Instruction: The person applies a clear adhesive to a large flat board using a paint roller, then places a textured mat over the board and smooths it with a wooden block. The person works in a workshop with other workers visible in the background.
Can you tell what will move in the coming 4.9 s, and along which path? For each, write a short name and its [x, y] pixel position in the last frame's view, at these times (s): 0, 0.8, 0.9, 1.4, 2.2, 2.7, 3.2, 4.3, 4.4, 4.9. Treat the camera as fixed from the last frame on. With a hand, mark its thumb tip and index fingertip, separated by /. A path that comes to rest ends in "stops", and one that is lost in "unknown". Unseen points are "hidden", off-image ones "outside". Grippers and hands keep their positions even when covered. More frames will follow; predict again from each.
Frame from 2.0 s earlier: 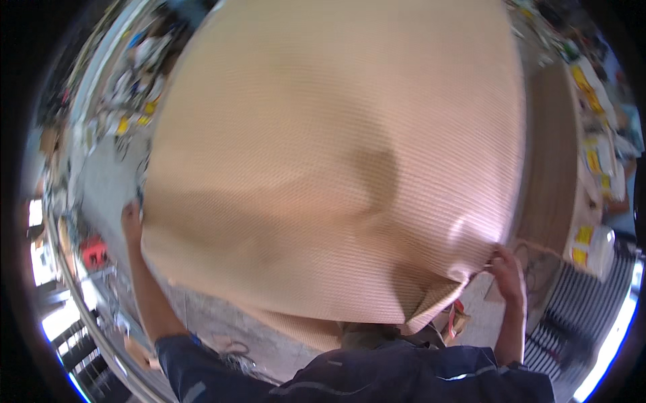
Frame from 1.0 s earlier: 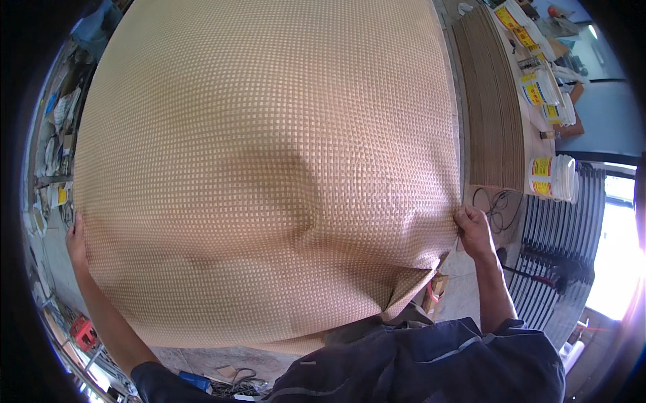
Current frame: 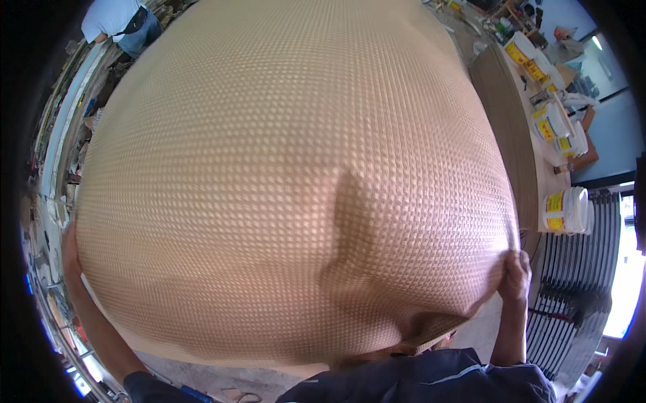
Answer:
tan textured mat: [293, 161] [270, 173] [265, 176] [279, 183] [306, 174] [298, 143] [337, 88] outside stops
left hand: [77, 215]/[88, 218] [129, 223]/[129, 231] [130, 224]/[131, 233] [128, 224]/[128, 226] [121, 224]/[122, 231] [128, 234]/[123, 230] [305, 184]/[274, 165] [342, 66]/[311, 62] [353, 41]/[326, 35] [403, 20]/[388, 10]
right hand: [509, 252]/[500, 256] [464, 254]/[462, 252] [464, 252]/[463, 249] [462, 254]/[461, 259] [454, 262]/[449, 273] [447, 263]/[440, 267] [431, 266]/[426, 267] [511, 215]/[509, 218] [517, 201]/[515, 204] [505, 142]/[504, 144]

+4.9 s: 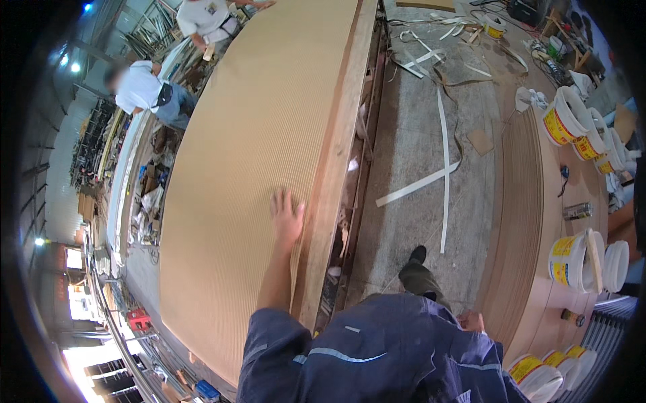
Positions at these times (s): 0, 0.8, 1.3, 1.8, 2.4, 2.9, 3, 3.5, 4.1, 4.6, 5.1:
long wooden smoothing block: [593, 260] [593, 260] [593, 260] [593, 260] [589, 284] [594, 129] [552, 72] [350, 12] [289, 45] outside [300, 28]
left hand: [300, 206]/[284, 192] [291, 87]/[274, 89] [383, 38]/[377, 35] [412, 116]/[407, 121] [458, 90]/[454, 94] [477, 73]/[475, 78] [476, 58]/[477, 64] [358, 21]/[355, 28] [289, 49]/[282, 54] outside/[347, 3] [297, 30]/[286, 33]
right hand: [463, 315]/[461, 316] [480, 203]/[480, 207] [490, 181]/[485, 186] [534, 155]/[532, 158] [581, 281]/[583, 285] [581, 130]/[583, 132] [550, 83]/[550, 84] [406, 27]/[401, 28] [491, 72]/[491, 78] [456, 36]/[457, 42] [466, 36]/[468, 41]

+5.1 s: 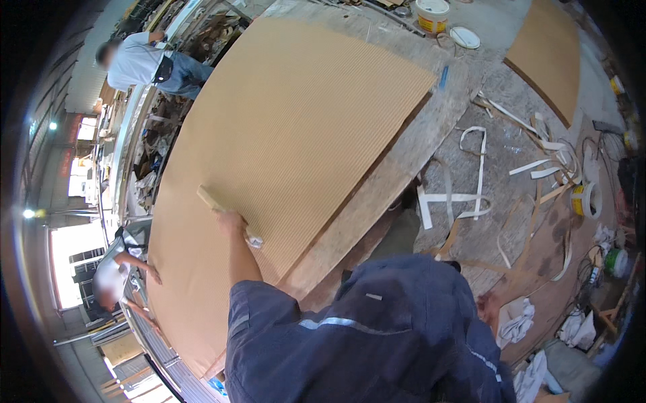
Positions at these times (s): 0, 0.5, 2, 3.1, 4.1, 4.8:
long wooden smoothing block: [228, 216] [373, 52] [379, 33] [258, 35] [254, 133] [283, 161]
left hand: [230, 204]/[216, 205] [374, 64]/[358, 48] [386, 66]/[361, 56] [256, 24]/[251, 23] [265, 145]/[245, 145] [292, 171]/[270, 174]
right hand: [487, 293]/[483, 295] [498, 216]/[495, 216] [482, 80]/[479, 81] [489, 79]/[489, 82] [476, 71]/[475, 75] [471, 73]/[469, 73]

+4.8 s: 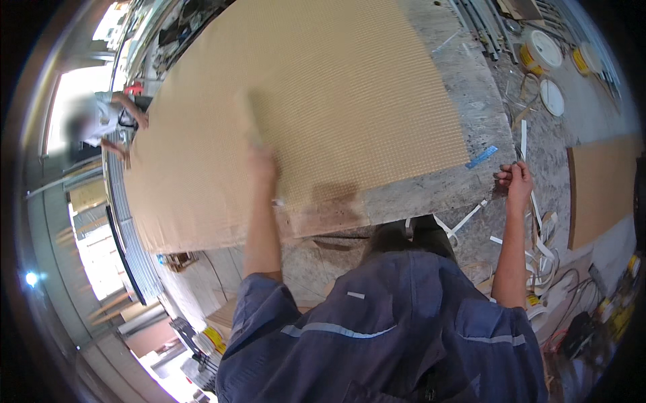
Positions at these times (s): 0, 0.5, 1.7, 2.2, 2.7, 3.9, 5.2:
long wooden smoothing block: [262, 144] [325, 43] [206, 212] [225, 173] [270, 149] [280, 140] [173, 199]
left hand: [272, 148]/[253, 139] [331, 30]/[320, 11] [213, 209]/[195, 210] [232, 182]/[216, 170] [263, 159]/[267, 150] [222, 259]/[230, 258] [202, 236]/[209, 238]
right hand: [515, 166]/[514, 161] [515, 167]/[514, 164] [512, 183]/[517, 178] [400, 163]/[409, 154] [277, 160]/[286, 147] [276, 149]/[286, 127] [176, 202]/[176, 193]

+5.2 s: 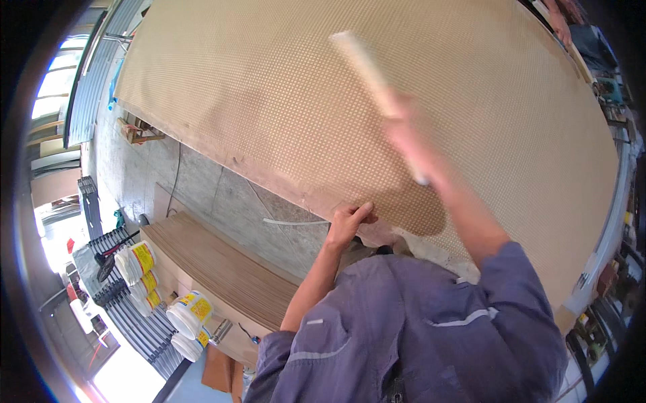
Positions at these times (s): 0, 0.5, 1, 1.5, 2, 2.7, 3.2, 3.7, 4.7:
long wooden smoothing block: [382, 101] [430, 145] [422, 164] [457, 145] [244, 6] [360, 63] [179, 93] [370, 151] [268, 19]
left hand: [367, 205]/[372, 214] [352, 201]/[362, 208] [260, 185]/[272, 184] [236, 177]/[249, 176] [210, 139]/[223, 139] [198, 147]/[210, 145] [191, 143]/[200, 143] [192, 224]/[196, 228] [173, 175]/[177, 179]
right hand: [394, 119]/[398, 102] [425, 167]/[440, 142] [413, 181]/[436, 168] [449, 152]/[475, 137] [249, 13]/[242, 1] [348, 65]/[366, 50] [187, 108]/[186, 93] [355, 149]/[382, 140] [258, 22]/[273, 13]

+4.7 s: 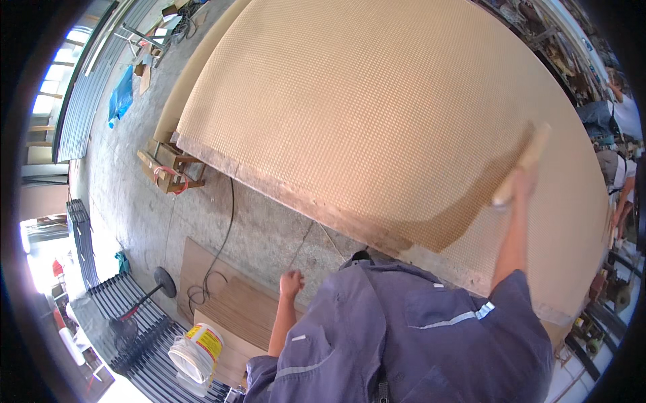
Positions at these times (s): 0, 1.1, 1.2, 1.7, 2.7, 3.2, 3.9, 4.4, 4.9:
long wooden smoothing block: [522, 166] [463, 135] [482, 172] [254, 30] [287, 20] [190, 144] [312, 141] [184, 121] [388, 195]
left hand: [298, 273]/[300, 277] [245, 193]/[250, 199] [236, 189]/[241, 195] [220, 189]/[226, 194] [245, 271]/[249, 278] [207, 197]/[213, 199] [202, 201]/[205, 205] [197, 183]/[201, 189] [177, 134]/[189, 137]
right hand: [509, 160]/[519, 157] [447, 125]/[466, 123] [475, 163]/[497, 164] [254, 37]/[261, 32] [275, 18]/[277, 9] [203, 157]/[192, 144] [305, 160]/[319, 139] [192, 138]/[193, 118] [376, 194]/[403, 185]

